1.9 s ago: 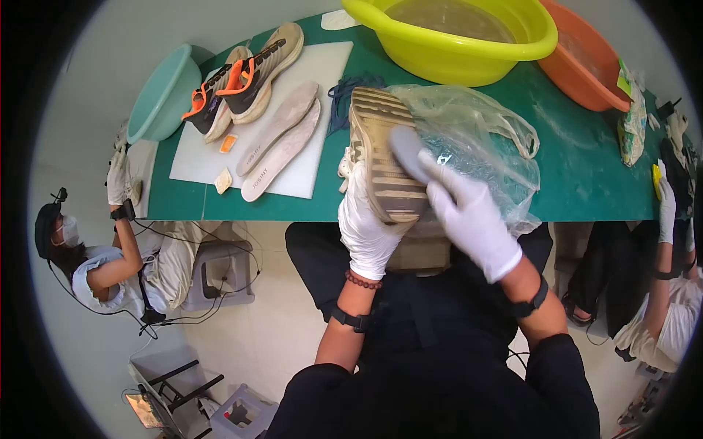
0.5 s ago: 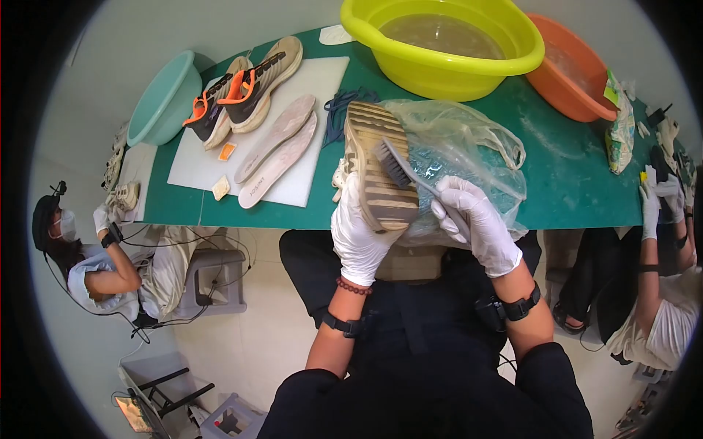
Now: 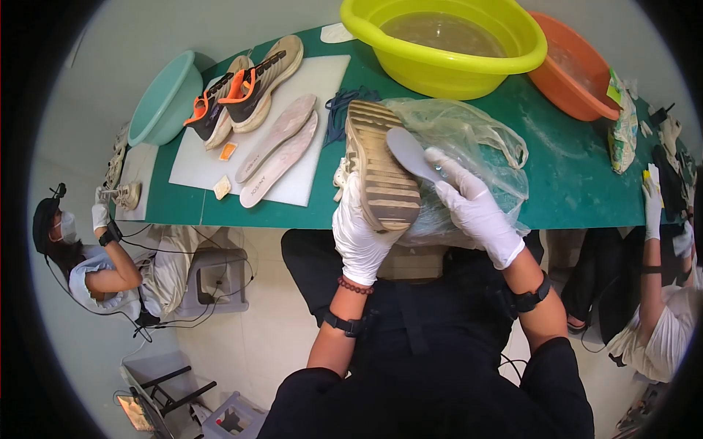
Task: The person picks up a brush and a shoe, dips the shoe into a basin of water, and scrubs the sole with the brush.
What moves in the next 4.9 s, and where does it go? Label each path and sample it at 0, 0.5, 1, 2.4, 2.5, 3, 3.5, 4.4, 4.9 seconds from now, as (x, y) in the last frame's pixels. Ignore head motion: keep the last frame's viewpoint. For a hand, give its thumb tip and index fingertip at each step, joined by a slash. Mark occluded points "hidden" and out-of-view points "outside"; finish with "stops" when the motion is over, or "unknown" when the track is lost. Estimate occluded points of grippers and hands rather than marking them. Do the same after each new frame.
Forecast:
grey scrubbing brush: (415, 160) (390, 166) (411, 128) (387, 201) (396, 192) (396, 208) (430, 190) (381, 141) (424, 157)
right hand: (435, 186)/(431, 156) (413, 188)/(405, 170) (420, 152)/(417, 137) (410, 236)/(403, 205) (418, 225)/(414, 195) (416, 245)/(414, 209) (442, 227)/(442, 200) (402, 166)/(399, 146) (444, 183)/(438, 160)

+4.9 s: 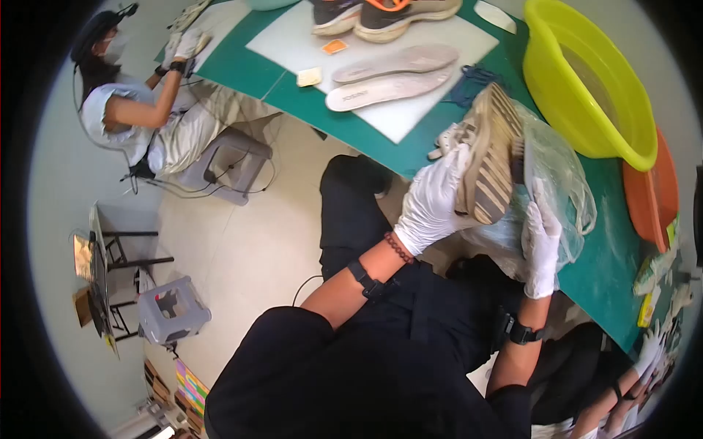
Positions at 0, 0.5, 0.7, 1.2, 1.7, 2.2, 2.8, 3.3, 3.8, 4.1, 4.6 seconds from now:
grey scrubbing brush: (525, 173) (524, 169) (524, 169) (502, 193) (509, 200) (521, 191) (516, 192) (502, 181) (514, 171) (512, 176) (512, 185)
right hand: (529, 206)/(533, 183) (525, 206)/(532, 183) (525, 206)/(533, 183) (512, 235)/(516, 205) (512, 245)/(522, 215) (518, 230)/(531, 205) (519, 231)/(526, 204) (507, 226)/(514, 196) (522, 209)/(526, 184) (518, 220)/(523, 190) (517, 232)/(525, 202)

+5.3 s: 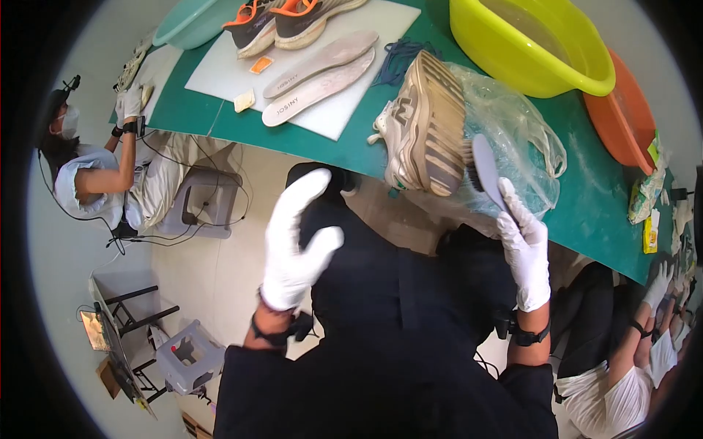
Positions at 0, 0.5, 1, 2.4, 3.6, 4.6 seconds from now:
grey scrubbing brush: (487, 176) (514, 203) (509, 213) (571, 241) (561, 250) (556, 247)
left hand: (345, 233)/(317, 178) (340, 402)/(340, 401) (335, 395)/(331, 393) (424, 311)/(407, 300) (330, 342)/(330, 329) (348, 335)/(352, 317)
right hand: (498, 216)/(501, 186) (518, 245)/(527, 215) (512, 255)/(520, 225) (564, 281)/(574, 260) (556, 286)/(568, 267) (552, 284)/(561, 265)

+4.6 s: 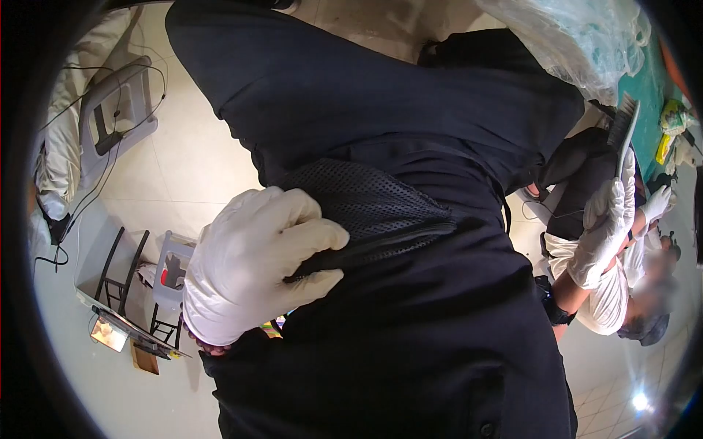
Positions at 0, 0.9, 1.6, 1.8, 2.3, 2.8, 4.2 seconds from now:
left hand: (326, 270)/(326, 245) (369, 257)/(377, 237) (335, 264)/(333, 248) (336, 262)/(331, 246) (341, 260)/(336, 243) (340, 259)/(335, 245) (418, 233)/(405, 230)

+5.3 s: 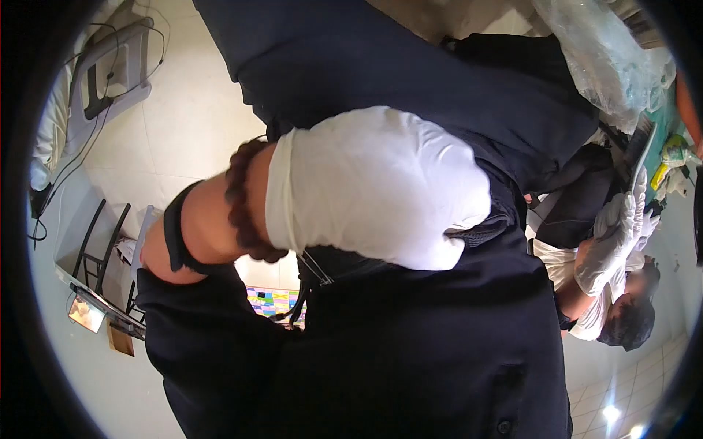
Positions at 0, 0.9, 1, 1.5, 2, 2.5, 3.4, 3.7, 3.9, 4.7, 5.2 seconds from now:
left hand: (428, 230)/(407, 212) (306, 269)/(292, 262) (315, 275)/(301, 267) (306, 272)/(293, 259) (307, 272)/(296, 259) (284, 228)/(297, 214) unknown

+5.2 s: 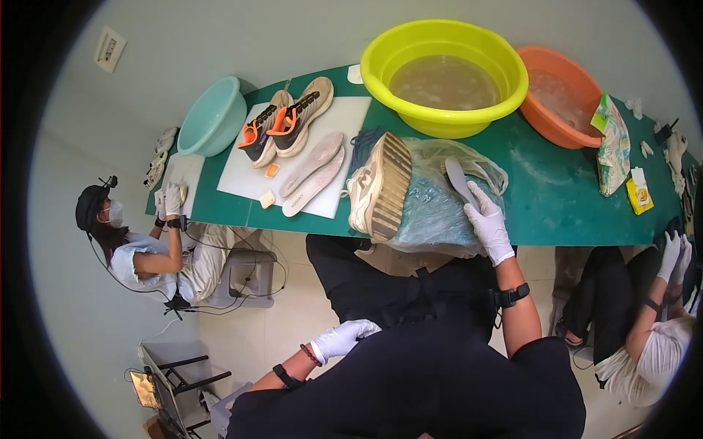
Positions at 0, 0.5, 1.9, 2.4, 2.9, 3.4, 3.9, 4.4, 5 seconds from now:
grey scrubbing brush: (458, 182) (460, 182) (463, 175) (463, 175) (463, 174) (462, 175) (397, 197) (389, 168) (400, 164)
left hand: (374, 346)/(381, 335) (391, 313)/(397, 306) (389, 332)/(386, 327) (387, 335)/(393, 331) (336, 230)/(335, 223) (361, 189)/(366, 179) (358, 194)/(365, 186) stops
right hand: (466, 207)/(470, 184) (467, 206)/(471, 182) (467, 201)/(473, 177) (468, 199)/(474, 176) (468, 203)/(473, 179) (468, 201)/(473, 177) (415, 220)/(413, 187) (405, 189)/(400, 164) (417, 190)/(415, 179)

